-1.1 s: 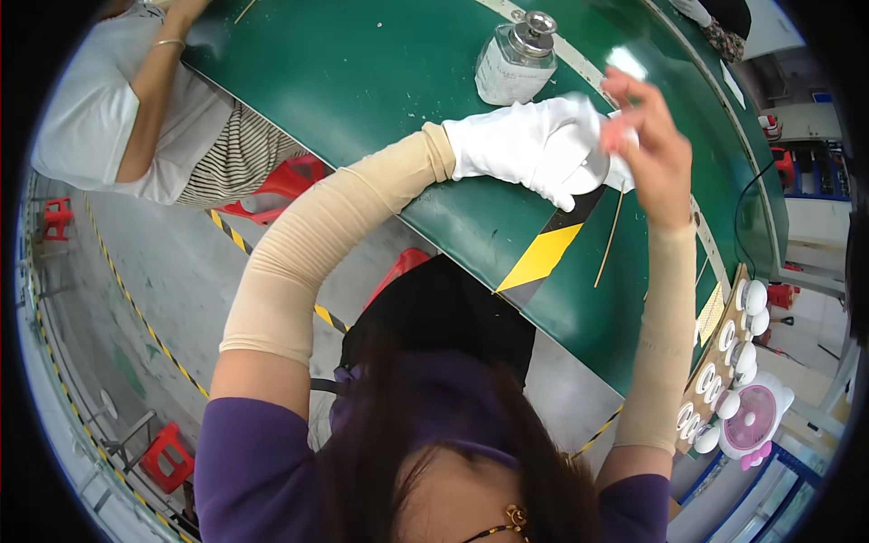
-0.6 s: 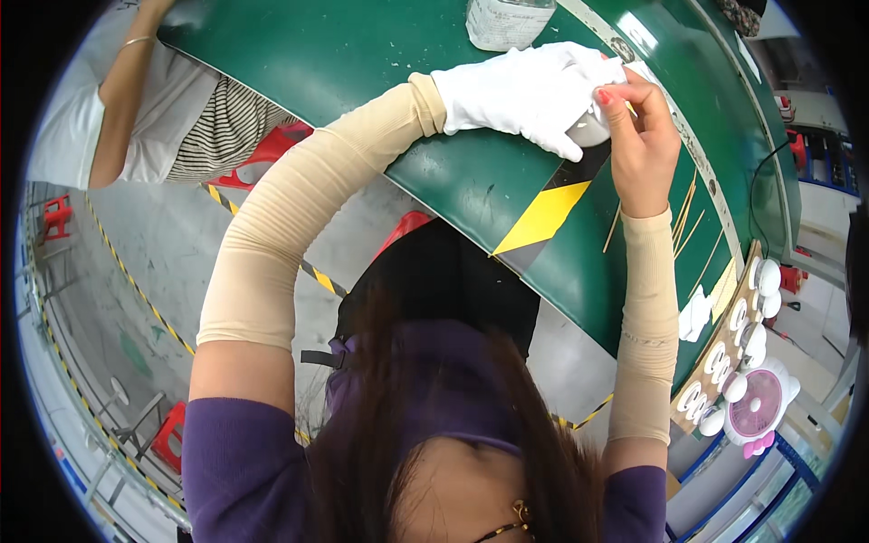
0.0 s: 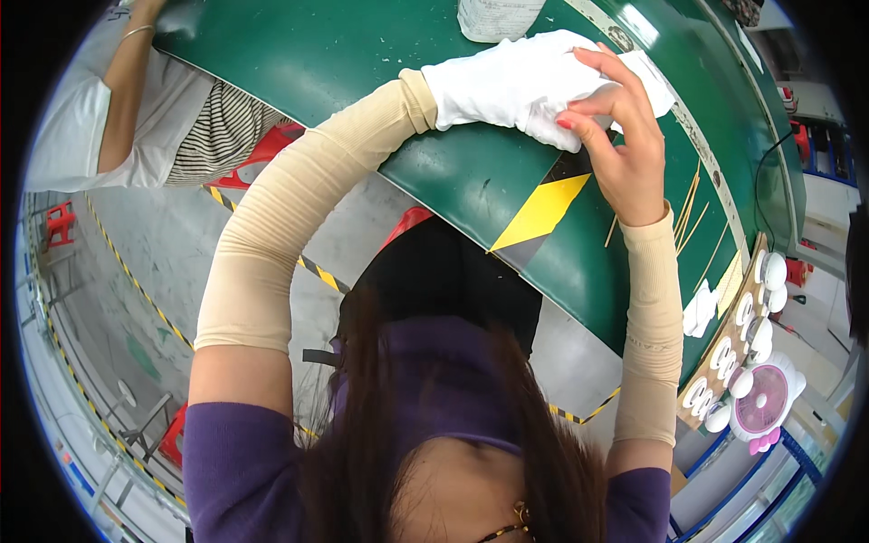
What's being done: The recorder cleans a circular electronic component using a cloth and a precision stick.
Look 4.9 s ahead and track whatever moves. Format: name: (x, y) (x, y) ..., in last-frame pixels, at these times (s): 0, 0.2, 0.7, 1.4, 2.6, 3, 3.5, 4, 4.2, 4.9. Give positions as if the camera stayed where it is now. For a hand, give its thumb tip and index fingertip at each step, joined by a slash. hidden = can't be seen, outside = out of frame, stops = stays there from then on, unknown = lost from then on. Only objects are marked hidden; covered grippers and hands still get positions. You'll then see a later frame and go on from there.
small white cleaning cloth: (584, 119) (600, 66) outside outside outside outside outside (596, 136) (589, 136) (589, 138)
left hand: (572, 141)/(607, 81) (575, 142)/(603, 66) (572, 139)/(598, 65) (571, 139)/(593, 77) (573, 144)/(598, 67) (572, 144)/(595, 69) (569, 143)/(594, 69) (567, 144)/(612, 81) (571, 142)/(610, 72) (570, 128)/(601, 65)
right hand: (573, 98)/(581, 95) (579, 79)/(588, 79) outside outside outside outside outside (576, 136)/(588, 128) (566, 128)/(587, 127) (566, 124)/(587, 126)

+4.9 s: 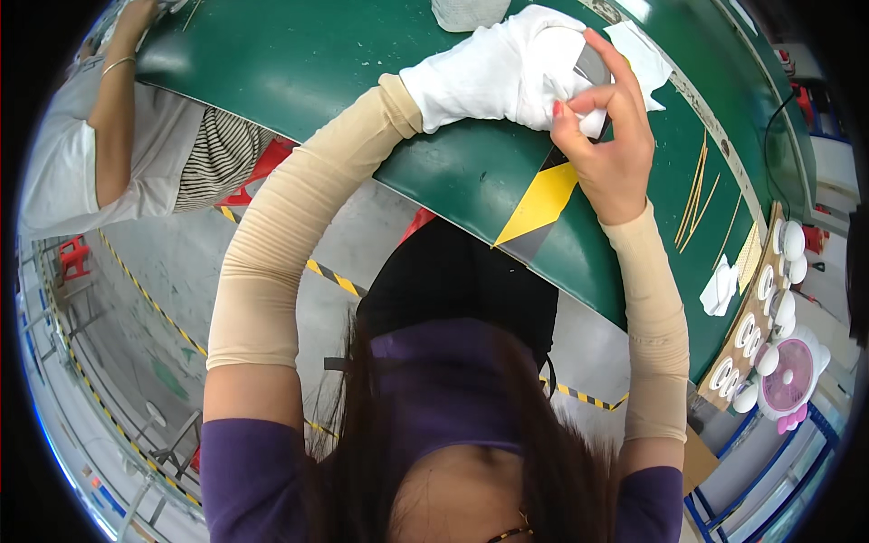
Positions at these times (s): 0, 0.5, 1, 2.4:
round white and gray component: (570, 68) (563, 72) (562, 69) (549, 70)
small white cleaning cloth: (584, 118) (574, 119) (559, 97) (538, 36)
right hand: (558, 107)/(580, 106) (556, 106)/(574, 107) (551, 107)/(566, 105) (544, 27)/(554, 27)

